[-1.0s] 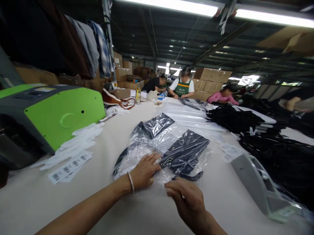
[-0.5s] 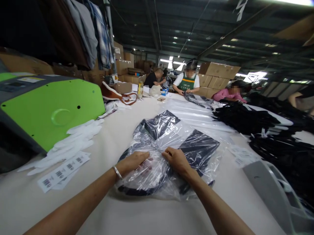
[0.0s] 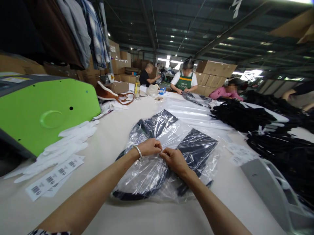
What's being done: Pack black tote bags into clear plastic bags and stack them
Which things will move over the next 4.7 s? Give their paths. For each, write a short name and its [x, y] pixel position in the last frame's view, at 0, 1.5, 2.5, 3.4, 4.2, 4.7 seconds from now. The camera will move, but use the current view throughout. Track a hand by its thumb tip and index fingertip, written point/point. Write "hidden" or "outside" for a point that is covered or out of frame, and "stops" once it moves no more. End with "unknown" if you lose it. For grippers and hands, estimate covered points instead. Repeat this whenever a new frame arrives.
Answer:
black tote bag in clear plastic bag: [166, 157] [161, 152] [166, 156] [162, 156] [165, 155] [161, 153]
left hand: [160, 151]/[161, 152] [160, 150]/[155, 148] [157, 150]/[156, 149] [157, 150]/[156, 149] [155, 149]/[154, 148] [157, 149]/[153, 147]
right hand: [162, 154]/[163, 158] outside [251, 209]/[250, 214] [160, 156]/[162, 146] [177, 149]/[178, 137] outside

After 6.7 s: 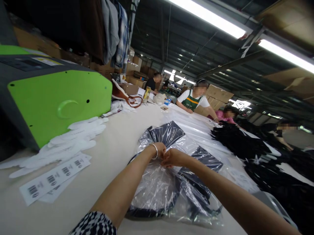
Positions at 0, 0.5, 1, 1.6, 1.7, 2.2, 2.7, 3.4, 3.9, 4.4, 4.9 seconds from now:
black tote bag in clear plastic bag: [174, 171] [171, 172] [171, 171] [170, 169] [171, 169] [175, 189] [175, 194] [177, 196] [167, 195] [174, 197] [178, 196]
left hand: [162, 161]/[163, 158] [159, 160]/[164, 157] [160, 160]/[164, 154] [167, 160]/[165, 151] [165, 160]/[164, 152] [181, 175]/[178, 170] outside/[214, 224] outside/[224, 230] outside outside outside
right hand: [163, 165]/[166, 167] [164, 165]/[165, 165] [161, 165]/[165, 158] [201, 154]/[204, 152] [203, 155]/[205, 156] outside outside outside outside/[217, 219] outside/[228, 234] outside

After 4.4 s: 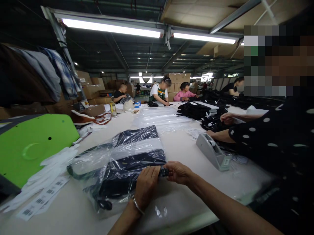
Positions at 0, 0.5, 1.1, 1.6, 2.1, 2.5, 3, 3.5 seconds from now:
left hand: [158, 173]/[161, 168] [157, 175]/[163, 170] [156, 175]/[163, 170] [157, 176]/[162, 174] [161, 174]/[165, 174] [164, 176]/[165, 174] [163, 176]/[167, 170] [161, 169]/[166, 167]
right hand: [164, 168]/[166, 166] [229, 151]/[228, 152] [226, 145]/[230, 148] [233, 164]/[239, 167] [171, 168]/[172, 166] [165, 173]/[173, 171] [166, 171]/[174, 172] [165, 176]/[172, 171]

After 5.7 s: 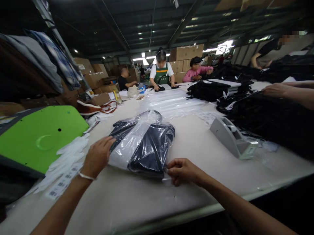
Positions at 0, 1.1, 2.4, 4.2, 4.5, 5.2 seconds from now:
black tote bag in clear plastic bag: [142, 144] [134, 141] [133, 144] [132, 147] [130, 148] [126, 149]
right hand: [170, 172]/[169, 168] [163, 164]/[159, 169] [161, 169]/[159, 168] [238, 159]/[240, 160] [155, 170]/[160, 175] [147, 173]/[155, 177]

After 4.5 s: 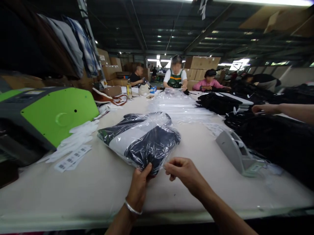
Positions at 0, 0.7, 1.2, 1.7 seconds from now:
right hand: [166, 164]/[169, 170] [154, 166]/[161, 172] [159, 174]/[163, 167] [156, 169]/[158, 163]

